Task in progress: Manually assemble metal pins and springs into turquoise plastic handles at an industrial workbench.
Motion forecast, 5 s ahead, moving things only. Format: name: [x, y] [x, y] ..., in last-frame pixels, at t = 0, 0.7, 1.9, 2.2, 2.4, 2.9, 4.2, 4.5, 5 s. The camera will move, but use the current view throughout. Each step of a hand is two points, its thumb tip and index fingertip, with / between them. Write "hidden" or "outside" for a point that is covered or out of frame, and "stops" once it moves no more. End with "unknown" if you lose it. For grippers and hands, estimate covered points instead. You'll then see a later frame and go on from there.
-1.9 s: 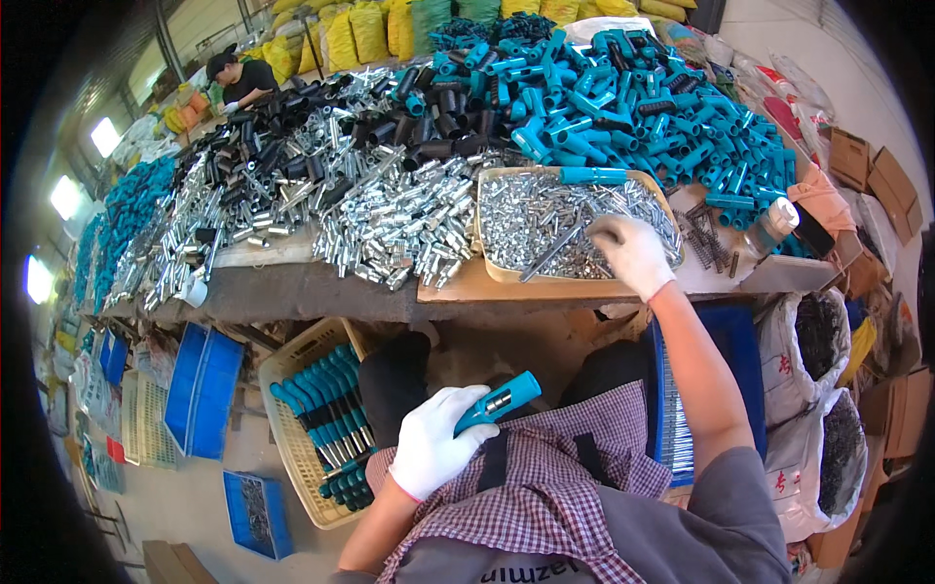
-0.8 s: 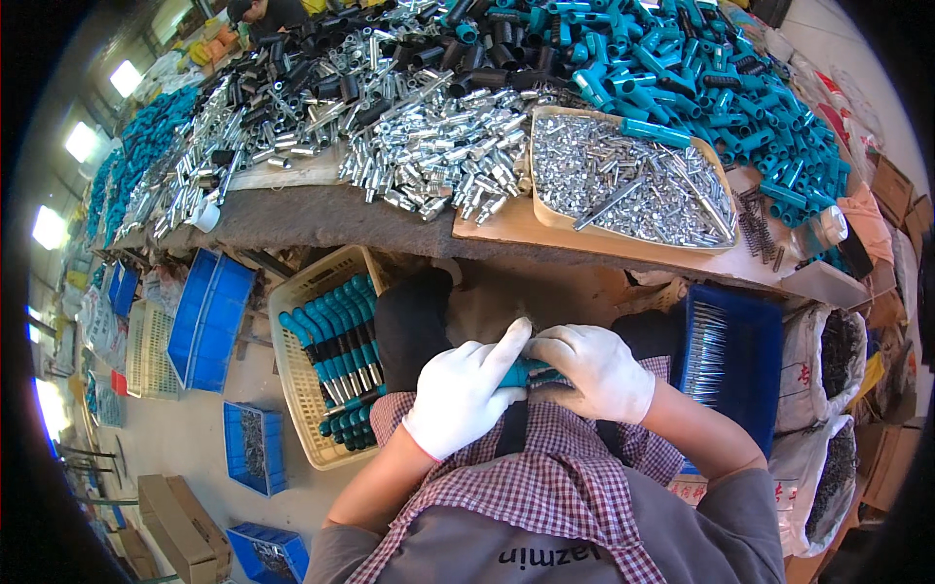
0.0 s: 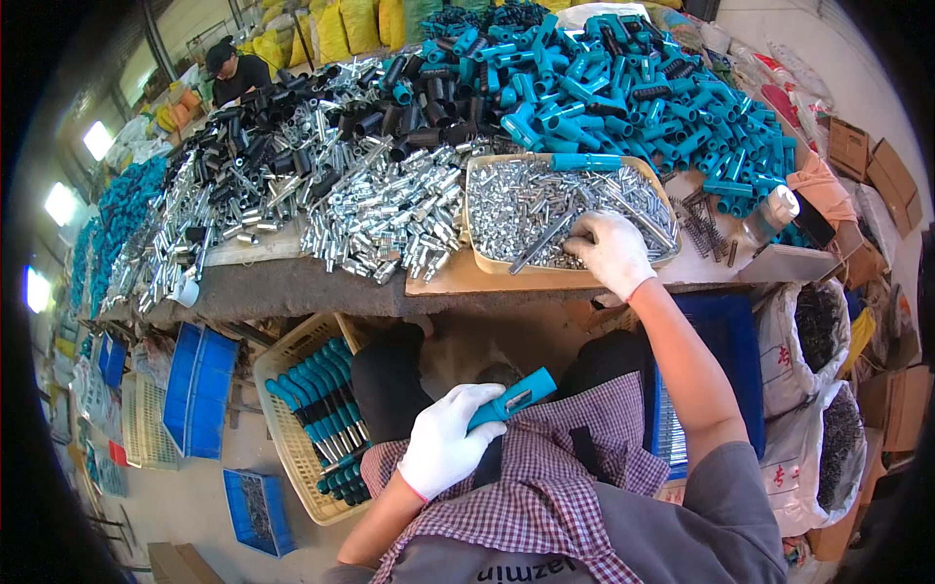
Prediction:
turquoise sleeve with metal barrel: [514, 397] [464, 366] [411, 350] [409, 350] [449, 362] [500, 404] [518, 406] [497, 398] [441, 386]
black grip sleeve: hidden hidden [426, 140] [424, 133] [478, 294] [518, 324] [537, 396] [512, 388] [464, 371]
coil spring: hidden hidden hidden hidden hidden hidden hidden [699, 225] [508, 351]
left hand: [499, 429]/[496, 390] [455, 393]/[457, 364] [390, 373]/[420, 349] [389, 373]/[419, 346] [421, 387]/[448, 356] [478, 423]/[490, 396] [546, 426]/[518, 380] [506, 409]/[509, 367] [476, 395]/[458, 350]
right hand: [578, 239]/[582, 235] [529, 323]/[527, 314] [439, 146]/[437, 124] [439, 157]/[432, 133] [500, 271]/[475, 242] [552, 292]/[507, 272] [669, 245]/[666, 239] [697, 243]/[703, 230] [530, 350]/[518, 338]

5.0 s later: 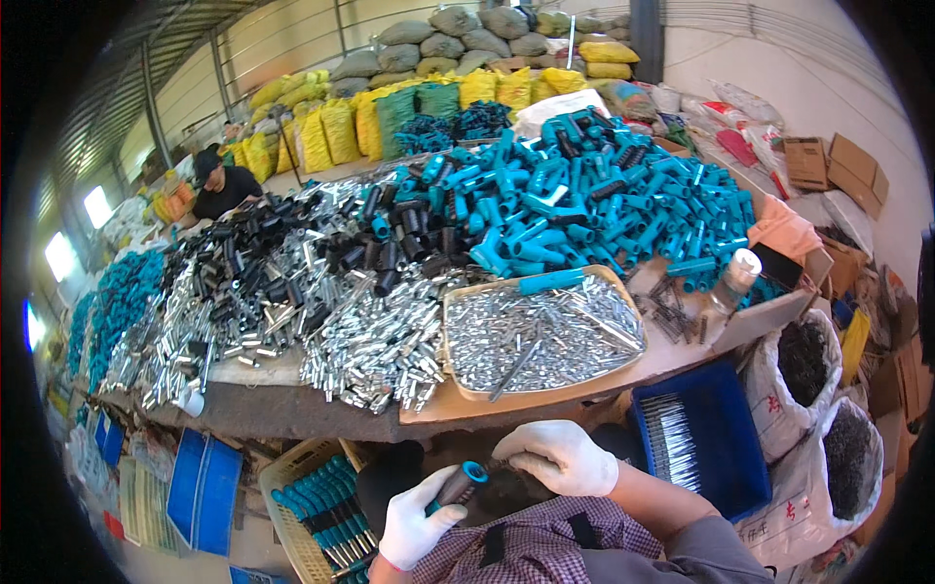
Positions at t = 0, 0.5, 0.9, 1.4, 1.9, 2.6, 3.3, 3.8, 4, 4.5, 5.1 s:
turquoise sleeve with metal barrel: [440, 501] [434, 498] [425, 504] [445, 514] [432, 519] [437, 532] [447, 551] [426, 563] [418, 567] hidden hidden
black grip sleeve: [459, 486] [452, 477] [442, 482] [463, 489] [453, 493] [463, 517] [470, 545] [441, 521] [440, 523] [437, 531] [431, 522]
coil spring: [494, 469] [476, 446] [466, 446] [482, 451] hidden hidden hidden hidden [453, 543] hidden hidden
curved turquoise handle: hidden hidden [479, 226] [490, 384] [489, 397] [517, 501] [511, 519] [484, 503] [473, 509] [480, 503] [509, 478]
left hand: [470, 506]/[453, 468] [465, 500]/[443, 462] [460, 503]/[439, 465] [472, 507]/[452, 472] [465, 518]/[445, 477] [458, 542]/[445, 497] [466, 569]/[463, 528] [434, 550]/[420, 509] [438, 561]/[448, 530] [435, 561]/[418, 522] [436, 552]/[422, 533]
right hand: [513, 466]/[501, 457] [482, 270]/[486, 266] [480, 241]/[484, 224] [521, 398]/[512, 357] [521, 419]/[513, 372] [521, 508]/[482, 486] [519, 529]/[479, 516] [488, 516]/[447, 497] [492, 523]/[456, 534] [484, 520]/[449, 498] [497, 402]/[474, 386]

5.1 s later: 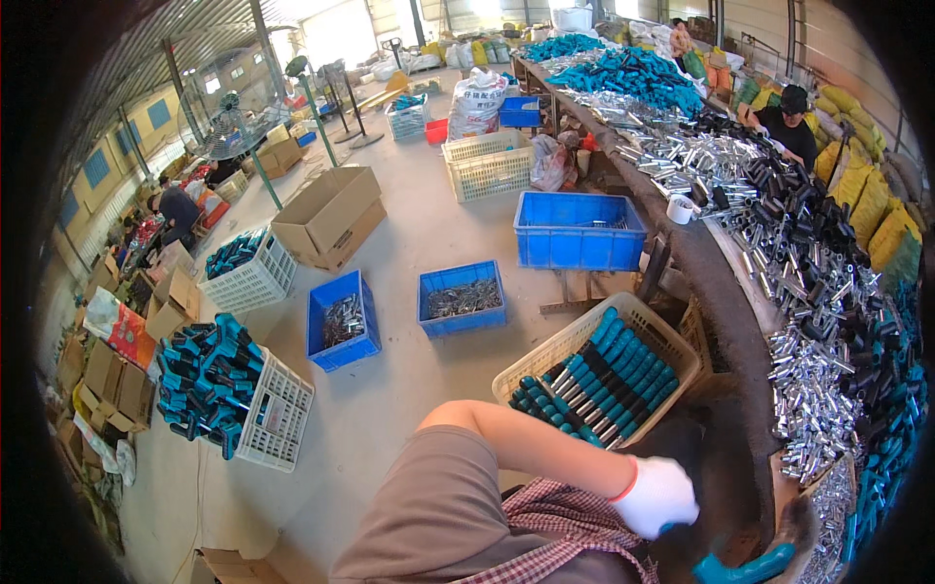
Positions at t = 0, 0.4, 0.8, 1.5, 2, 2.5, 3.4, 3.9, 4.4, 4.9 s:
turquoise sleeve with metal barrel: hidden hidden hidden hidden [714, 538] [718, 530] [705, 554] [698, 568] stops
black grip sleeve: [701, 516] [697, 506] [686, 521] [661, 567] [692, 569] [691, 559] hidden hidden hidden hidden
curved turquoise handle: [742, 569] [747, 532] [731, 546] outside outside [673, 583] outside outside outside outside
silver metal nozzle: hidden hidden hidden hidden hidden hidden [717, 494] [712, 515] [707, 521] [704, 523]
left hand: [661, 522]/[678, 505] [664, 511]/[678, 495] [654, 527]/[674, 516] [648, 546]/[660, 538] [765, 452]/[772, 445] [780, 426]/[788, 422] [724, 508]/[722, 500] [704, 530]/[716, 516] [699, 533]/[722, 518] [693, 528]/[703, 531]
right hand: [800, 539]/[808, 514] [785, 544]/[790, 521] [748, 581]/[765, 558] [743, 575]/[734, 578] [704, 547]/[699, 532] [707, 531]/[708, 521] [690, 553]/[723, 533] [683, 561]/[698, 545] stops

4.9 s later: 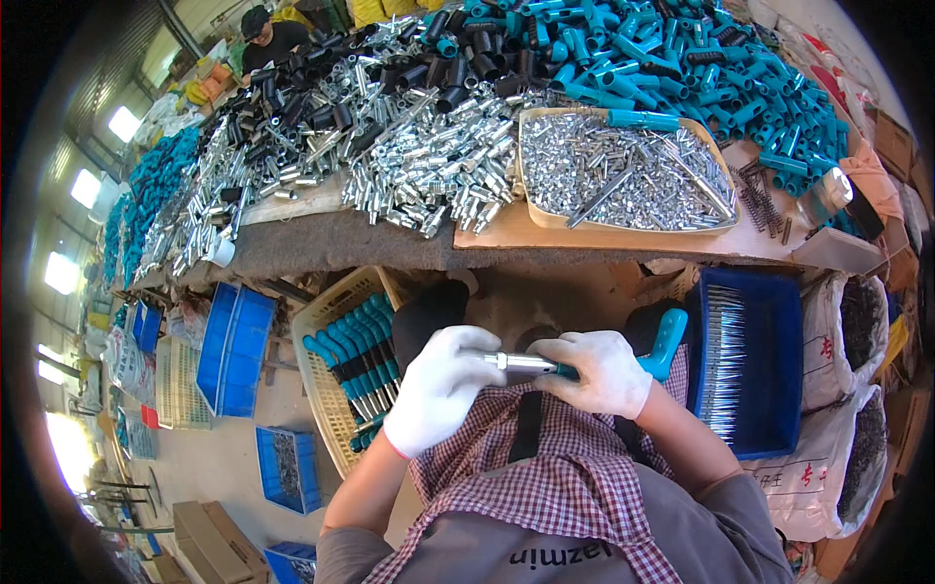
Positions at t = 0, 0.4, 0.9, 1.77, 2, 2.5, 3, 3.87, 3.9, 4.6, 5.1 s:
turquoise sleeve with metal barrel: [564, 371] [565, 369] [563, 370] [544, 365] [542, 374] [545, 364] [541, 352] [528, 316] [527, 314] [384, 410] [393, 393]
black grip sleeve: hidden hidden hidden [531, 365] [529, 366] [536, 359] [547, 347] [544, 329] [518, 329] [362, 417] [376, 403]
curved turquoise handle: [666, 345] [667, 343] [664, 333] hidden hidden hidden hidden hidden hidden [334, 428] [358, 414]
silver metal nozzle: [492, 361] [488, 364] [494, 368] hidden hidden hidden hidden hidden hidden [415, 397] hidden
left hand: [486, 383]/[495, 372] [494, 385]/[494, 362] [488, 384]/[487, 354] [531, 386]/[528, 345] [537, 381]/[531, 348] [544, 371]/[535, 343] [556, 358]/[542, 341] [541, 352]/[532, 333] [521, 351]/[510, 325] [349, 406]/[347, 406] [365, 366]/[360, 362]
right hand: [541, 384]/[538, 352] [541, 385]/[538, 353] [544, 386]/[539, 352] [545, 356]/[543, 351] [545, 369]/[545, 365] [544, 377]/[544, 369] [535, 349]/[530, 342] [567, 301]/[559, 301] [578, 296]/[568, 296] [582, 343]/[571, 347] [551, 312]/[538, 308]

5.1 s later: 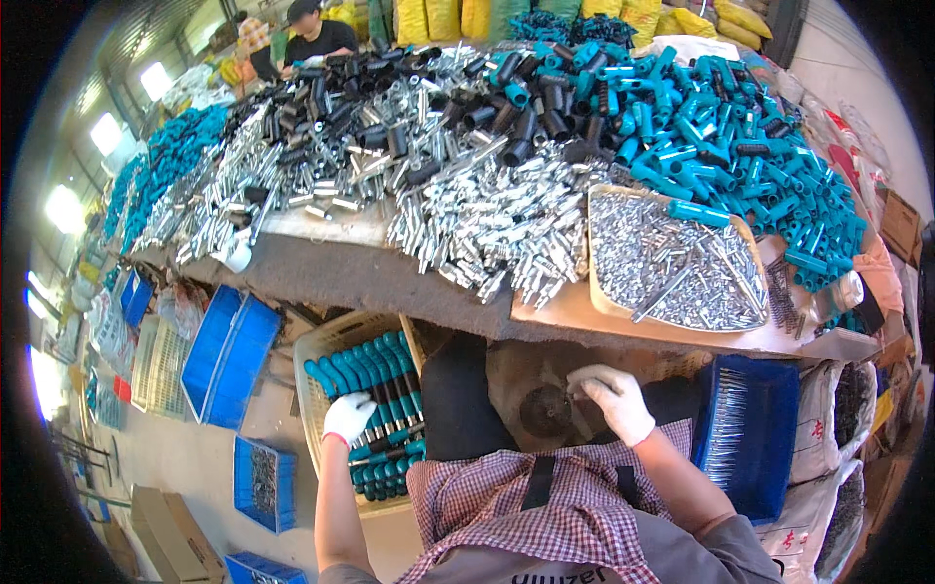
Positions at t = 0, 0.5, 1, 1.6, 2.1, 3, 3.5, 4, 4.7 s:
short metal outer tube: hidden hidden hidden hidden [519, 404] [542, 441] hidden hidden [529, 430]
slotted metal tube: hidden hidden hidden hidden [542, 377] [569, 442] [569, 439] [528, 426] [583, 432]
left hand: [372, 406]/[366, 400] [471, 170]/[466, 159] [467, 179]/[476, 173] [374, 208]/[352, 204] [530, 409]/[525, 361] [552, 467]/[535, 434] [559, 453]/[557, 419] [517, 431]/[500, 415] [515, 402]/[525, 412]
right hand: [585, 388]/[572, 381] [516, 312]/[507, 302] [531, 323]/[521, 313] [527, 321]/[520, 311] [541, 385]/[523, 380] [561, 449]/[561, 429] [576, 430]/[561, 427] [643, 190]/[657, 187] [625, 448]/[626, 425]

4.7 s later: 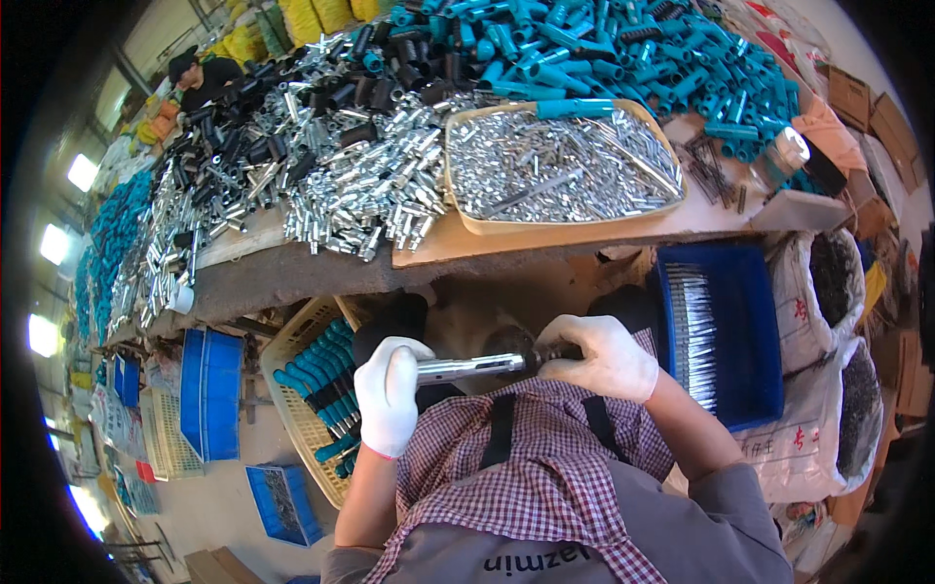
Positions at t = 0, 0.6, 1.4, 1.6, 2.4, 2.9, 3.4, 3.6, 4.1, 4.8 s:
short metal outer tube: [430, 372] [490, 413] [490, 393] [489, 394] [416, 383] [413, 408] [424, 417] [436, 416] [449, 415] [461, 410]
slotted metal tube: [489, 364] [525, 400] [516, 376] [516, 377] [430, 347] [453, 375] [466, 388] [477, 390] [489, 394] [498, 391]
long metal pin: hidden hidden hidden [691, 352] [476, 382] [548, 325] [531, 347] [516, 363] [517, 374] hidden
left hand: [402, 347]/[425, 356] [509, 421]/[508, 392] [502, 401]/[500, 369] [498, 403]/[497, 372] [434, 387]/[419, 347] [448, 412]/[434, 373] [461, 416]/[450, 379] [473, 420]/[466, 383] [485, 420]/[477, 388] [493, 416]/[487, 384]
right hand: [545, 372]/[545, 347] [558, 395]/[552, 371] [693, 353]/[688, 344] [696, 354]/[699, 346] [489, 393]/[477, 377] [570, 324]/[568, 318] [546, 342]/[548, 333] [524, 369]/[525, 354] [513, 383]/[518, 371] [517, 361]/[480, 368]

